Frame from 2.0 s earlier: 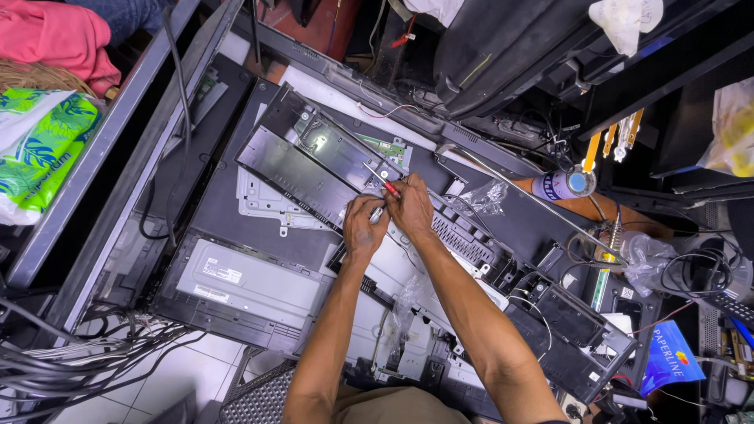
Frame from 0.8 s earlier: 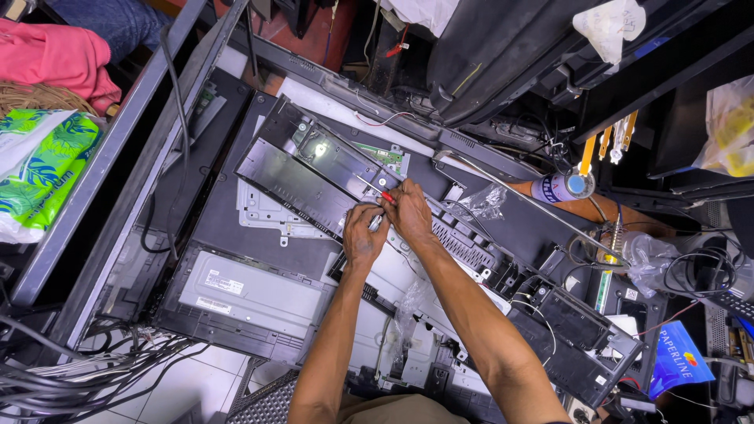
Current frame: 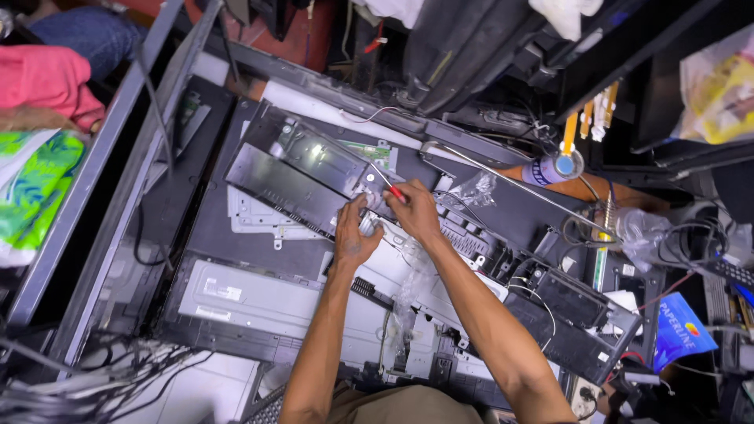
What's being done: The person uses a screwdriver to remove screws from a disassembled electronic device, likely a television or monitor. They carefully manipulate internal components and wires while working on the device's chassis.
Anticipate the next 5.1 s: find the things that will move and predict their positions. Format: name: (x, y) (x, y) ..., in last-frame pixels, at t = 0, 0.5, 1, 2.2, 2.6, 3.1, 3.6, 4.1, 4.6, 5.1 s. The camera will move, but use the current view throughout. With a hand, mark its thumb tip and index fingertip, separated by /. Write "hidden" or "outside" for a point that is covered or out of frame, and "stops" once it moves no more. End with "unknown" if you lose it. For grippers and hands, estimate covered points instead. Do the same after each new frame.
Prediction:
screwdriver with red and clear handle: (395, 192) (523, 340) (525, 361) (546, 380) (550, 381) (569, 352) (584, 384) (621, 374) (641, 356) (654, 362)
crumpled strip of clear plastic film: (410, 297) (410, 297) (444, 330) (435, 280) (435, 275) (430, 275) (437, 300) (443, 291) stops
left hand: (379, 225)/(366, 196) (423, 258)/(414, 229) (454, 349)/(460, 314) (452, 316)/(446, 280) (459, 308)/(448, 266) (466, 311)/(456, 260) (519, 365)/(518, 316) (593, 380)/(577, 383) (596, 361)/(566, 336) (610, 326)/(626, 315)
right hand: (385, 197)/(387, 192) (507, 329)/(507, 326) (512, 355)/(512, 346) (534, 373)/(534, 363) (539, 374)/(538, 365) (552, 343)/(558, 334) (569, 377)/(565, 378) (605, 384)/(614, 363) (631, 371)/(640, 355) (651, 378)/(655, 368)

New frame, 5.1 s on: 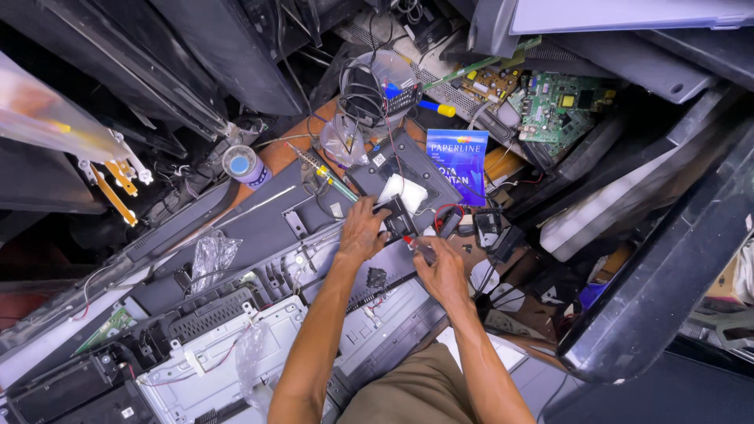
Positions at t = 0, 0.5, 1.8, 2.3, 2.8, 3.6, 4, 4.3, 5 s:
screwdriver with red and clear handle: (409, 240) (406, 236) hidden hidden hidden (418, 221) (418, 232) (417, 231) (410, 239)
left hand: (387, 234)/(388, 214) (391, 229)/(388, 223) (391, 229)/(388, 223) (391, 230)/(388, 223) (392, 228)/(388, 222) (396, 226)/(392, 222) (388, 233)/(390, 230) (394, 237)/(392, 239) (392, 235)/(388, 236)
right hand: (417, 254)/(416, 242) (413, 248)/(413, 238) (399, 216)/(395, 191) (397, 226)/(395, 200) (393, 229)/(393, 207) (407, 220)/(418, 203) (410, 232)/(420, 221) (407, 231)/(415, 220) (400, 238)/(406, 226)

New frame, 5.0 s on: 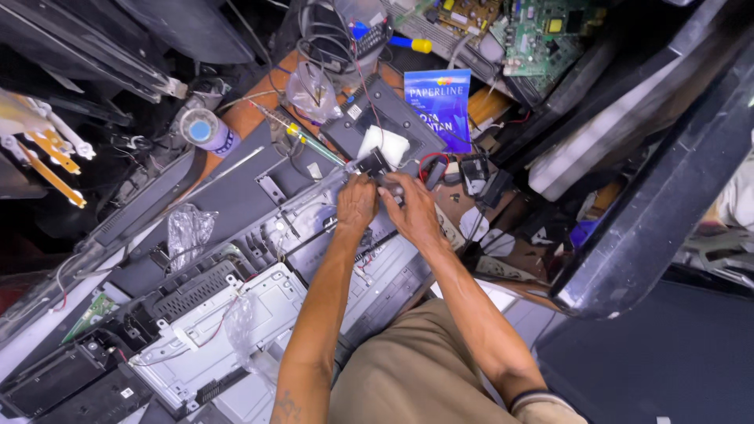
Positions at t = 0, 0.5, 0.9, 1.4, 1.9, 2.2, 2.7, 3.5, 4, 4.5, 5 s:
screwdriver with red and clear handle: (391, 191) (397, 188) (388, 185) hidden hidden hidden hidden hidden (397, 201) (424, 244) (370, 238)
left hand: (374, 190)/(371, 191) (374, 190)/(374, 190) (375, 192)/(374, 191) (375, 188)/(370, 183) (374, 190)/(373, 188) (375, 190)/(373, 191) (373, 191)/(369, 191) (377, 190)/(377, 184) (377, 201)/(376, 193) (357, 266)/(361, 263) (339, 279)/(343, 269)
right hand: (381, 191)/(385, 178) (394, 196)/(394, 182) (385, 190)/(386, 180) (376, 190)/(379, 170) (383, 201)/(373, 179) (381, 208)/(372, 182) (385, 208)/(371, 183) (388, 207)/(375, 195) (409, 208)/(433, 180) (436, 206)/(423, 207) (363, 255)/(364, 232)

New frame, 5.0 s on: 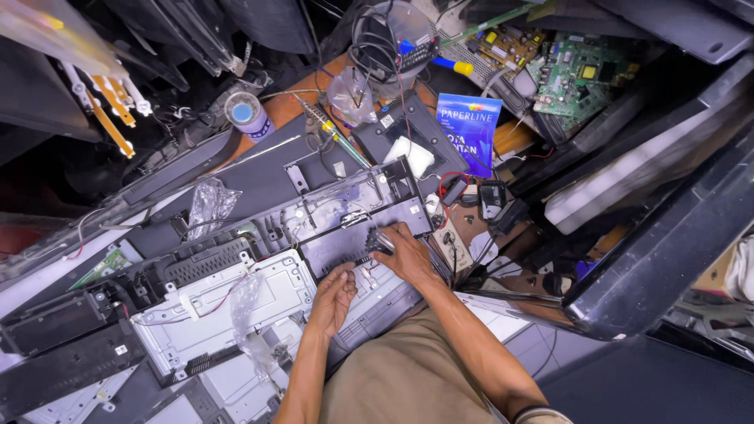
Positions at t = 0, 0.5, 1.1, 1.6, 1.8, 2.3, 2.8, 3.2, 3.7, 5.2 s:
screwdriver with red and clear handle: (382, 240) (397, 232) (433, 228) (429, 236) (428, 239) (426, 241) (423, 244) (425, 225) (421, 224) (420, 219)
small black and orange circuit module with wire: (373, 240) (383, 232) (414, 203) (414, 207) (407, 207) (407, 206) (410, 206) (410, 207) (403, 207) (400, 202)
left hand: (346, 275)/(351, 267) (344, 251)/(352, 252) (402, 213)/(407, 205) (399, 219)/(402, 215) (391, 217)/(397, 215) (391, 217)/(396, 213) (402, 224)/(398, 219) (406, 232)/(403, 222) (399, 223)/(390, 201) (400, 224)/(391, 198)
right hand: (373, 256)/(377, 234) (380, 245)/(387, 230) (416, 203)/(424, 199) (420, 207)/(420, 206) (412, 214)/(415, 204) (414, 214)/(415, 205) (415, 213)/(412, 205) (409, 216)/(409, 214) (399, 222)/(402, 211) (408, 214)/(405, 210)

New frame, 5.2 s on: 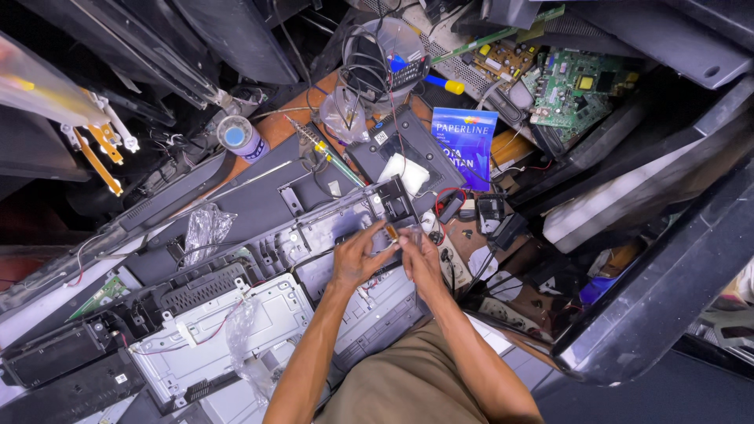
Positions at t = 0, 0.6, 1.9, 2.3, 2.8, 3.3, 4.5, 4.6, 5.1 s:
screwdriver with red and clear handle: (415, 243) (439, 246) (410, 202) (412, 202) (408, 201) (406, 202) (410, 201) stops
small black and orange circuit module with wire: (391, 232) (395, 204) stops
left hand: (394, 248)/(383, 223) (393, 219)/(387, 202) (390, 231)/(382, 216) (397, 234)/(390, 214) (395, 237)/(389, 220) (359, 230)/(371, 216) (382, 232)/(389, 212) stops
right hand: (402, 238)/(399, 233) (428, 230)/(428, 228) (396, 208)/(410, 198) (398, 207)/(410, 198) (394, 206)/(408, 200) (396, 209)/(408, 199) (397, 205)/(410, 198) (396, 205)/(410, 199) (396, 203)/(413, 191)

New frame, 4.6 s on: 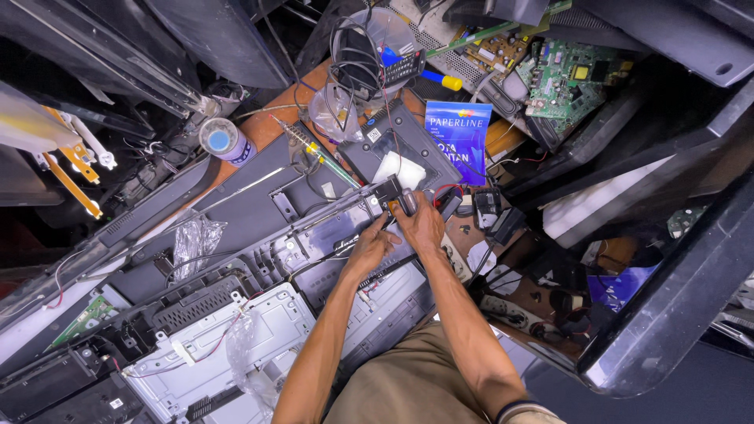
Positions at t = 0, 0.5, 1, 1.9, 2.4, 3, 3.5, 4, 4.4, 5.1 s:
screwdriver with red and clear handle: (409, 201) (413, 205) (428, 242) (451, 271) (455, 286) (465, 295) (453, 274) (427, 250) (418, 233) (427, 224)
left hand: (382, 237)/(386, 215) (382, 236)/(388, 217) (382, 234)/(385, 219) (404, 264)/(409, 260) (398, 275)/(408, 282) (398, 273)/(405, 278) (398, 255)/(404, 261) (378, 238)/(381, 248) (388, 232)/(393, 236) (376, 220)/(404, 230)
right hand: (396, 207)/(409, 200) (396, 206)/(413, 193) (438, 212)/(462, 185) (471, 247)/(510, 227) (474, 270)/(510, 249) (480, 287)/(517, 268) (474, 270)/(496, 243) (439, 248)/(466, 215) (412, 241)/(428, 219) (418, 227)/(434, 208)

